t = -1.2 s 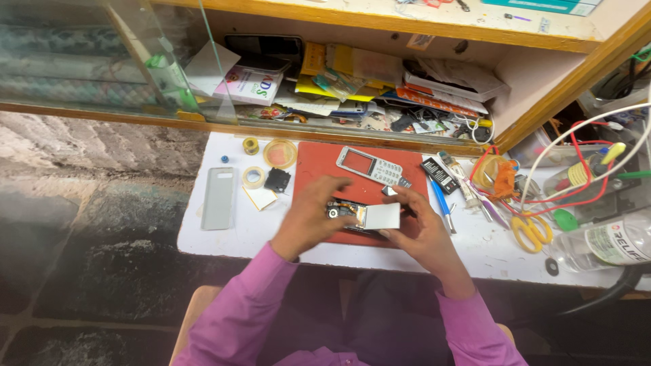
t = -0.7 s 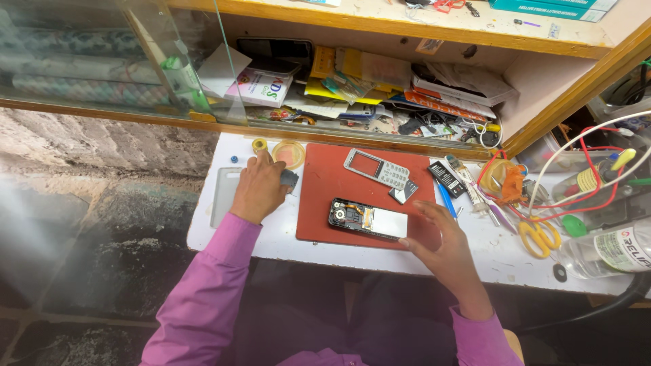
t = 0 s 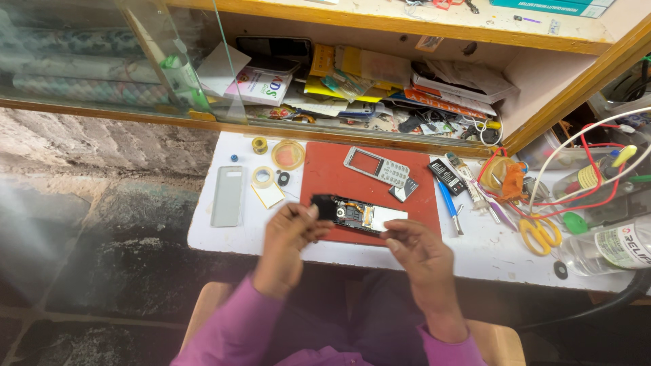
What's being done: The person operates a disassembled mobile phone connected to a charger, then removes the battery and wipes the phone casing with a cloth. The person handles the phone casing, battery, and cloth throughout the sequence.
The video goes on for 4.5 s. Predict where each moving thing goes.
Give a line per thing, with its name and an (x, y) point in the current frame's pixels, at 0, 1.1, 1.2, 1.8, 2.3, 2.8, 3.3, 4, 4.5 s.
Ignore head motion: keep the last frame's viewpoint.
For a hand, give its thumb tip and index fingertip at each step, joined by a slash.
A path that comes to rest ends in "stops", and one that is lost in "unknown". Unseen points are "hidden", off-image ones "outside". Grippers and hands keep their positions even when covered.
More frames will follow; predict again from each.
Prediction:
disassembled phone body with white display panel: (368, 219) (366, 220) (366, 221) (366, 216) (361, 218) (368, 205) (372, 202) stops
small black plastic cover plate: (323, 207) (351, 217) (351, 218) (342, 210) (340, 209) (350, 190) (368, 174) (372, 171) (373, 171)
left hand: (311, 211)/(305, 217) (336, 219)/(335, 221) (335, 219)/(336, 221) (319, 218)/(317, 205) (335, 214)/(330, 208) (351, 199)/(345, 185) (363, 174)/(369, 160) (368, 168)/(373, 160) (369, 170)/(374, 159)
right hand: (391, 243)/(391, 226) (358, 238)/(357, 214) (356, 237)/(356, 214) (352, 224)/(350, 207) (351, 228)/(348, 211) (354, 219)/(359, 196) (380, 186)/(384, 169) (382, 180)/(390, 172) (381, 185)/(385, 156)

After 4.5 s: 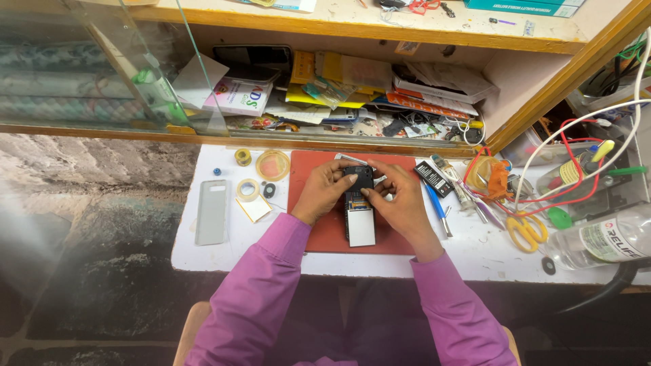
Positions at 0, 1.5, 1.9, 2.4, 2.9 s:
small black plastic cover plate: (357, 179) (391, 191) (391, 190) (410, 189) (400, 189)
left hand: (354, 177)/(359, 165) (344, 182)/(358, 166) (342, 183)/(358, 166) stops
right hand: (366, 193)/(369, 163) (398, 202)/(404, 209) (396, 201)/(402, 204) (412, 193)/(419, 184) (397, 192)/(414, 174)

